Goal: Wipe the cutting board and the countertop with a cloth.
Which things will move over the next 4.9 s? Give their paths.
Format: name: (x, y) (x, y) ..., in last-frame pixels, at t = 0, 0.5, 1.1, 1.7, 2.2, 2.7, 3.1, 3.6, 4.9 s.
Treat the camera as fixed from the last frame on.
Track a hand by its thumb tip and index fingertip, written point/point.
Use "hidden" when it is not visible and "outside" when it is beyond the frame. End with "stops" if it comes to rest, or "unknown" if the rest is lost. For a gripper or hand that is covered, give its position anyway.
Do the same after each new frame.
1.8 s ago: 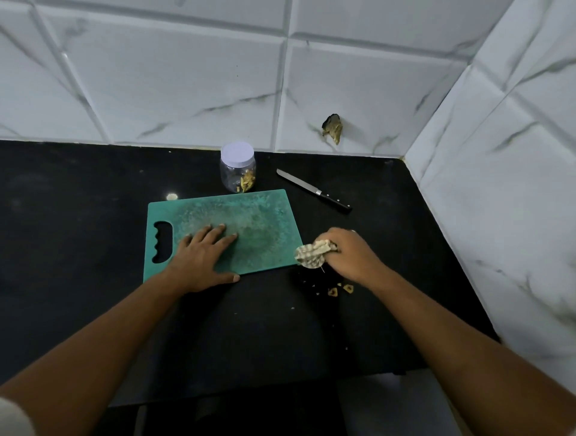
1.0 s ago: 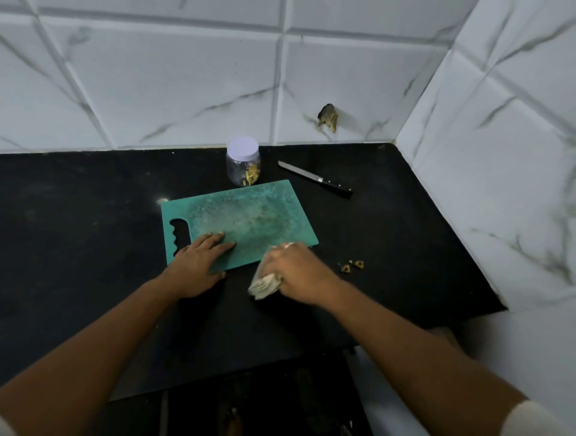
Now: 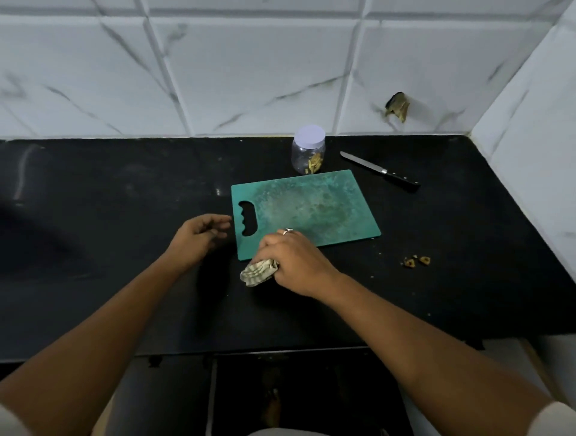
striped cloth: (258, 272) (332, 278) (352, 302) (433, 221) (414, 226) (372, 251) (383, 245) (358, 258) (380, 264)
left hand: (215, 234)/(229, 222) (219, 241)/(232, 228) (305, 247)/(319, 239) (328, 243)/(341, 235) (337, 243)/(345, 235) (342, 245)/(353, 235) (335, 244)/(345, 235) (330, 237)/(341, 230) (325, 231)/(334, 224)
right hand: (276, 267)/(254, 264) (343, 288)/(332, 288) (363, 322)/(354, 317) (451, 233)/(441, 228) (429, 235)/(421, 234) (386, 256)/(367, 238) (398, 248)/(378, 237) (378, 262)/(355, 257) (388, 281)/(391, 267)

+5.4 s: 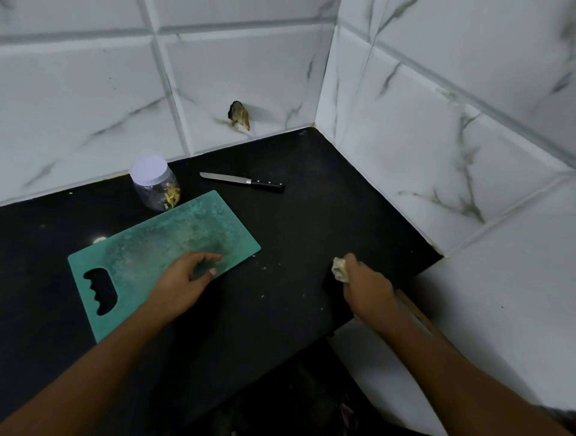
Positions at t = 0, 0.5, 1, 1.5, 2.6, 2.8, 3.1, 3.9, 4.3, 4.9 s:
striped cloth: (340, 270) (280, 286) (162, 348) (112, 371) (235, 206) (175, 240) (156, 254) (95, 309) (77, 354) (157, 332)
green cutting board: (163, 260) (163, 260) (163, 260) (163, 260) (24, 290) outside outside (2, 276) (3, 281) (50, 284)
left hand: (214, 271)/(220, 259) (177, 280)/(184, 267) (33, 334)/(53, 322) (33, 356)/(42, 338) outside outside outside outside outside (11, 366)/outside
right hand: (348, 279)/(348, 265) (292, 297)/(290, 277) (179, 351)/(166, 332) (126, 376)/(116, 362) (233, 205)/(233, 198) (186, 249)/(181, 238) (165, 257)/(148, 246) (117, 312)/(93, 303) (103, 344)/(70, 351) (173, 327)/(153, 335)

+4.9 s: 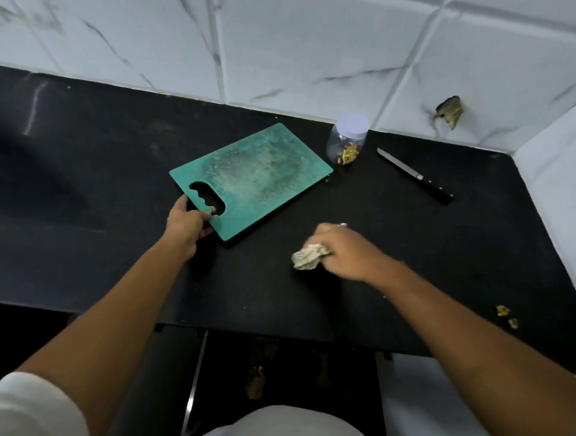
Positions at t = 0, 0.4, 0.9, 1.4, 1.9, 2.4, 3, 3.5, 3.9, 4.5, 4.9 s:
striped cloth: (310, 257) (274, 304) (298, 284) (372, 251) (402, 220) (425, 256) (457, 290) (433, 266) (437, 251) (480, 284) (464, 288)
green cutting board: (252, 178) (276, 195) (277, 207) (277, 203) (271, 199) stops
left hand: (208, 218)/(205, 196) (221, 229)/(222, 206) (231, 233)/(220, 227) (290, 234)/(282, 208) (301, 246)/(307, 213) (322, 243)/(327, 215) (333, 245)/(346, 221) (331, 239)/(342, 218) (336, 237)/(349, 212) (390, 252)/(408, 229) (416, 260)/(435, 240)
right hand: (324, 261)/(305, 257) (289, 312)/(270, 314) (310, 295)/(303, 275) (378, 263)/(380, 249) (402, 230)/(411, 220) (425, 266)/(435, 254) (457, 302)/(463, 294) (435, 281)/(440, 270) (438, 267)/(449, 254) (481, 296)/(490, 288) (465, 301)/(477, 287)

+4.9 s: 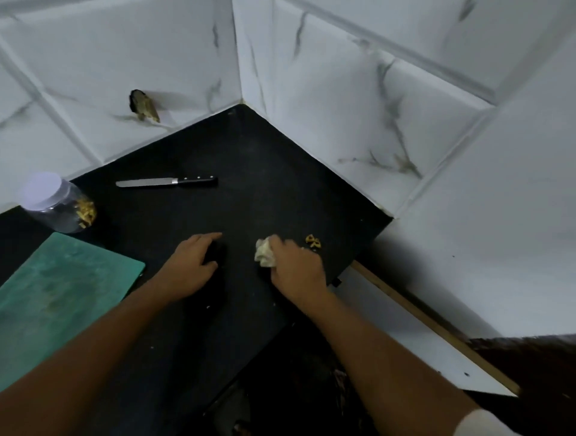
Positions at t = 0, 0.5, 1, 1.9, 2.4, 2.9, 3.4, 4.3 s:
striped cloth: (265, 253) (286, 230) (310, 201) (342, 210) (308, 191) (350, 222) (222, 245) (207, 196)
left hand: (213, 264)/(217, 231) (236, 250)/(241, 218) (249, 239)/(256, 208) (295, 232)/(302, 204) (287, 223)/(288, 188) (268, 241)/(270, 206) (200, 244)/(197, 222) (197, 205)/(192, 196)
right hand: (272, 263)/(272, 242) (294, 244)/(296, 229) (317, 215)/(319, 202) (350, 224)/(352, 211) (317, 201)/(315, 186) (355, 239)/(358, 222) (231, 239)/(224, 227) (228, 203)/(220, 198)

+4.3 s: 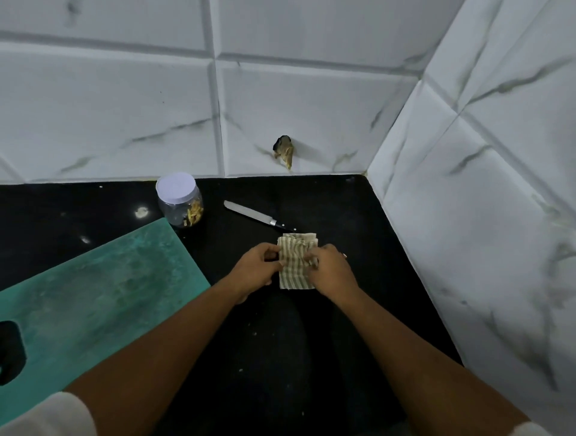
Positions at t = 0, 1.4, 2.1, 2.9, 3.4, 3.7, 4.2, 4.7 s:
striped cloth: (297, 261) (289, 266) (284, 272) (296, 263) (296, 263) (296, 263) (296, 261) (283, 230)
green cutting board: (88, 308) (145, 318) (166, 319) stops
black-handled knife: (267, 219) (267, 219) (267, 219) (276, 214) (235, 297) (235, 301) (235, 307) (235, 307)
left hand: (283, 261)/(282, 249) (71, 309)/(48, 288) (187, 278)/(181, 250) (221, 284)/(215, 243) (200, 315)/(195, 271) (197, 320)/(194, 275) (268, 272)/(271, 253) (271, 230)/(275, 235)
right hand: (309, 271)/(304, 261) (218, 306)/(236, 296) (268, 258)/(275, 244) (292, 223)/(295, 217) (229, 321)/(239, 324) (226, 326)/(238, 326) (307, 259)/(315, 253) (294, 231)/(297, 217)

